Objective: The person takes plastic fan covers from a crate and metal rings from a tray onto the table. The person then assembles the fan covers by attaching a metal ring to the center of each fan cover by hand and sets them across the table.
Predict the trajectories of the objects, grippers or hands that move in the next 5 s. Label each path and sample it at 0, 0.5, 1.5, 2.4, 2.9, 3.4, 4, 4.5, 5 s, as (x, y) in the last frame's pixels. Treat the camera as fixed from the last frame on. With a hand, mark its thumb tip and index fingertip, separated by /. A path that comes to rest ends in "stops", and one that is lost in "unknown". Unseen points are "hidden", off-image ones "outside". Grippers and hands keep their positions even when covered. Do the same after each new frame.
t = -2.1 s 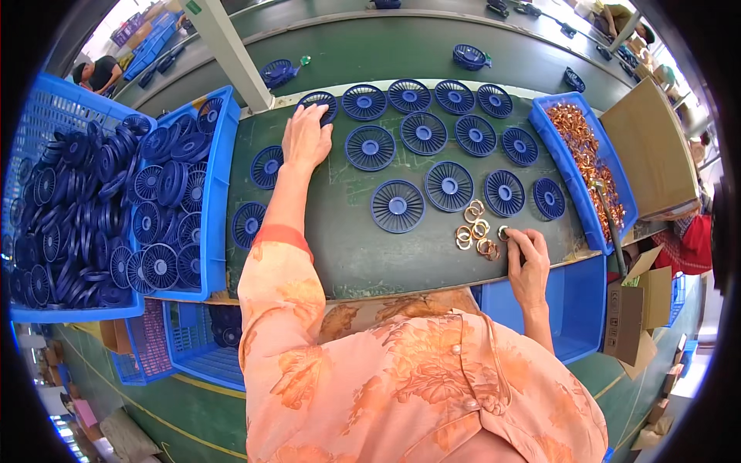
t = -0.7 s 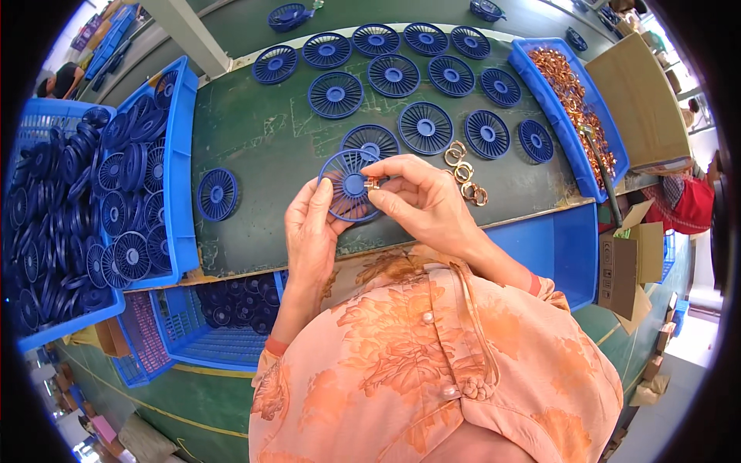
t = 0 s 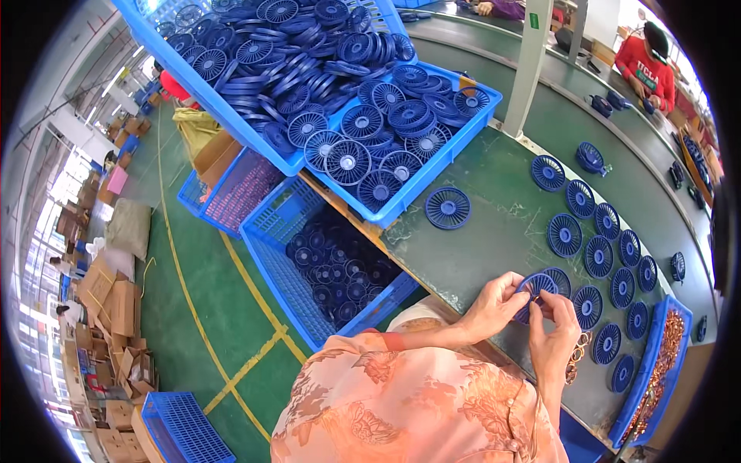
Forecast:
blue plastic fan cover: (535, 297) (534, 301) (536, 305) (533, 308) (511, 151) (503, 146) stops
blue plastic fan cover: (447, 207) (447, 207) (447, 207) (447, 207) (450, 206) (452, 204) (472, 225) (525, 290) (525, 293)
copper metal ring: hidden hidden hidden hidden hidden (568, 366) (579, 340) (547, 314) (540, 305)
left hand: (526, 293)/(531, 287) (527, 298)/(528, 293) (531, 303)/(533, 296) (533, 298)/(529, 293) (509, 158)/(507, 144) (457, 210)/(454, 177) (463, 207)/(465, 214) (506, 257)/(519, 270) (509, 273)/(520, 279)
right hand: (538, 306)/(544, 294) (537, 306)/(545, 296) (541, 312)/(547, 301) (524, 315)/(549, 291) (573, 359)/(591, 348) (560, 376)/(569, 375) (572, 348)/(574, 349) (551, 320)/(551, 303) (535, 314)/(544, 297)

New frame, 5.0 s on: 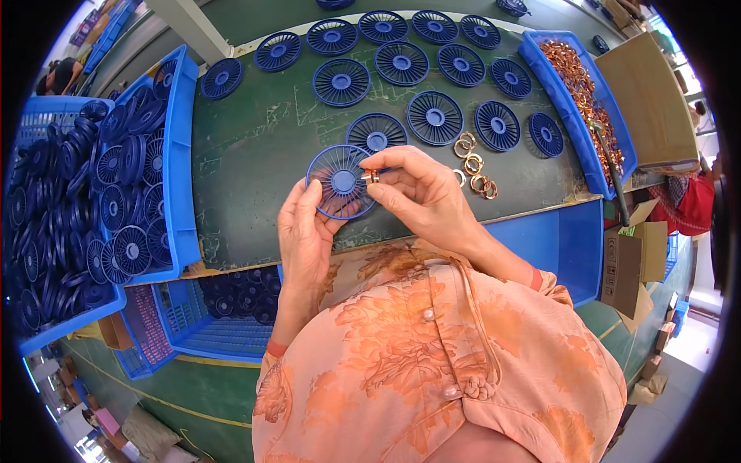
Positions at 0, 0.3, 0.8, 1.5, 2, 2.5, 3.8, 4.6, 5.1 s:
blue plastic fan cover: (343, 182) (344, 184) (352, 188) (356, 191) (280, 104) (278, 93) stops
blue plastic fan cover: hidden hidden hidden hidden hidden hidden (349, 179) (364, 198) (245, 129)
copper metal ring: (369, 176) (351, 185) (356, 188) (362, 194) hidden hidden hidden hidden hidden
copper metal ring: hidden hidden hidden hidden (454, 182) (449, 179) (362, 173) (362, 195) hidden
left hand: (311, 181)/(331, 171) (317, 184)/(337, 175) (327, 179)/(347, 177) (350, 187)/(350, 171) (289, 117)/(281, 98) (176, 127)/(155, 117) (323, 178)/(341, 172) (352, 193)/(355, 187) (253, 143)/(246, 127)
right hand: (374, 189)/(366, 166) (359, 195)/(350, 172) (363, 199)/(356, 182) (377, 214)/(388, 193) (458, 192)/(464, 183) (452, 176)/(451, 167) (367, 184)/(361, 163) (373, 213)/(366, 196) (463, 166)/(469, 159)

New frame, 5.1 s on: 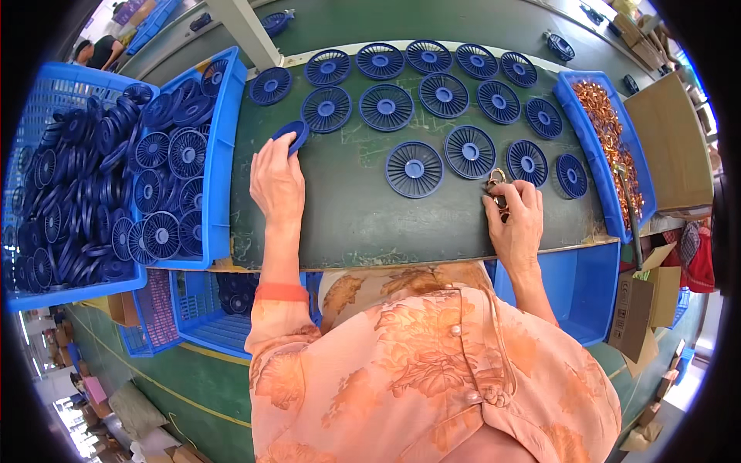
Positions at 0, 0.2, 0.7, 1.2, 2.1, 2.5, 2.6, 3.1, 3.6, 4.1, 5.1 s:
blue plastic fan cover: (289, 138) (269, 130) stops
blue plastic fan cover: hidden hidden (189, 149) (258, 159) (401, 206) (408, 213) (406, 213) (417, 227) (341, 163) (348, 154) (348, 154)
copper metal ring: hidden hidden (525, 174) (456, 193) (405, 206) (406, 213) (403, 212) (418, 227) hidden hidden hidden
copper metal ring: hidden hidden hidden hidden hidden hidden hidden hidden hidden (497, 179) (411, 200)
left hand: (296, 152)/(291, 135) (292, 144)/(276, 125) (198, 164)/(184, 133) (257, 154)/(254, 142) (380, 201)/(395, 196) (390, 200)/(403, 201) (388, 199)/(402, 203) (411, 219)/(416, 211) (350, 183)/(340, 159) (243, 158)/(229, 139) (330, 192)/(329, 188)
right hand: (491, 199)/(497, 193) (495, 194)/(499, 193) (536, 176)/(531, 173) (455, 191)/(448, 178) (411, 216)/(409, 196) (413, 223)/(410, 205) (411, 224)/(409, 206) (419, 244)/(420, 224) (498, 192)/(505, 184) (502, 188)/(505, 186) (412, 203)/(404, 190)

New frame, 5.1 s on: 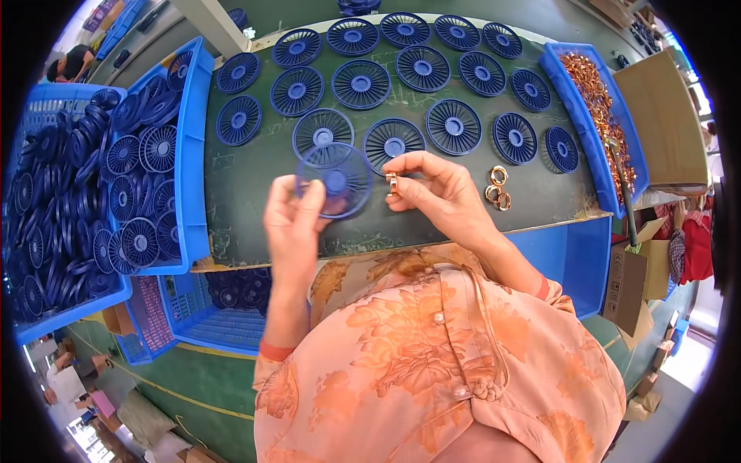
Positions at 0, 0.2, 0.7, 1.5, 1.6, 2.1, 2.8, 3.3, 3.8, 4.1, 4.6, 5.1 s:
blue plastic fan cover: (333, 182) (361, 188) (365, 189) (372, 215) (333, 182) (259, 162) stops
blue plastic fan cover: hidden hidden hidden hidden hidden hidden (161, 148) (158, 151) (360, 190) (359, 192) (367, 203) (372, 237)
copper metal ring: (393, 183) (383, 181) (372, 188) (377, 214) (337, 181) hidden hidden hidden hidden hidden hidden hidden
copper metal ring: hidden hidden hidden hidden hidden hidden (485, 159) (429, 176) (396, 182) (382, 191) (367, 201) (290, 195)
left hand: (305, 181)/(304, 176) (336, 188)/(346, 183) (346, 197)/(352, 182) (370, 210)/(367, 192) (336, 188)/(327, 174) (266, 177)/(257, 160) (171, 154)/(148, 136) (168, 154)/(160, 158) (331, 187)/(345, 181) (331, 191)/(348, 185) (348, 196)/(364, 192) (360, 213)/(370, 216)
right hand: (394, 186)/(385, 172) (387, 195)/(379, 173) (378, 196)/(374, 176) (385, 228)/(372, 197) (398, 211)/(395, 172) (492, 180)/(501, 176) (493, 159)/(496, 157) (430, 186)/(428, 164) (401, 197)/(396, 173) (386, 203)/(380, 182) (377, 214)/(370, 195) (384, 249)/(373, 236)

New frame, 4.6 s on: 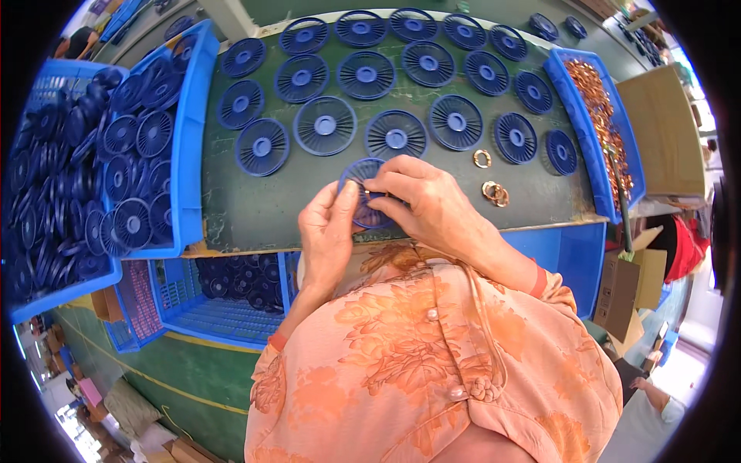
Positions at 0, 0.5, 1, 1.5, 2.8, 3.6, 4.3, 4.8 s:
blue plastic fan cover: (368, 193) (372, 228) (224, 172) (223, 158) stops
blue plastic fan cover: hidden hidden hidden hidden (134, 219) (362, 181) (376, 187) (366, 205)
copper metal ring: (368, 191) (291, 181) (230, 175) hidden hidden hidden hidden hidden
copper metal ring: (482, 159) (482, 159) (483, 158) hidden (422, 186) (388, 182) (378, 186) (372, 209)
left hand: (349, 185)/(365, 183) (361, 203)/(371, 207) (231, 183)/(220, 174) (245, 188)/(230, 152) (158, 199)/(148, 213) (332, 179)/(348, 174) (363, 197)/(365, 177) (356, 206)/(349, 198)
right hand: (378, 205)/(372, 186) (382, 240)/(373, 226) (479, 171)/(487, 162) (487, 160)/(486, 160) (421, 182)/(414, 170) (389, 194)/(385, 169) (384, 195)/(384, 176) (399, 222)/(403, 193)

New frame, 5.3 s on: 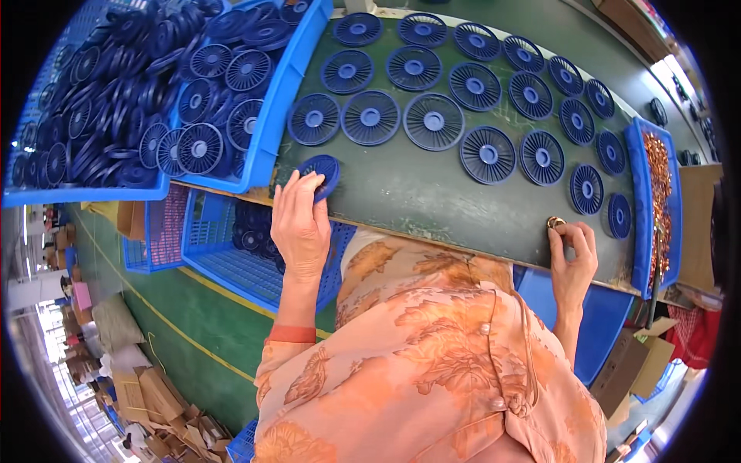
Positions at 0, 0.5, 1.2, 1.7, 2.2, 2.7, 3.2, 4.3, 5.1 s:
blue plastic fan cover: hidden hidden hidden (450, 180) (459, 190) (440, 214) (472, 232) (438, 210) (362, 174)
copper metal ring: (555, 223) (583, 218) (509, 193) (510, 199) (468, 196) hidden hidden hidden hidden
copper metal ring: hidden hidden hidden hidden hidden hidden hidden (557, 226) (586, 226)
left hand: (326, 192)/(318, 179) (250, 136)/(246, 113) (237, 109)/(231, 103) (434, 171)/(446, 167) (439, 181)/(456, 182) (441, 203)/(437, 202) (469, 229)/(478, 216) (440, 219)/(447, 204) (261, 141)/(241, 119)
right hand: (556, 233)/(561, 231) (578, 221)/(578, 221) (511, 192)/(504, 184) (513, 209)/(507, 183) (471, 208)/(476, 184) (451, 231)/(456, 224) (470, 253)/(480, 225) (544, 241)/(562, 231) (588, 231)/(587, 228)

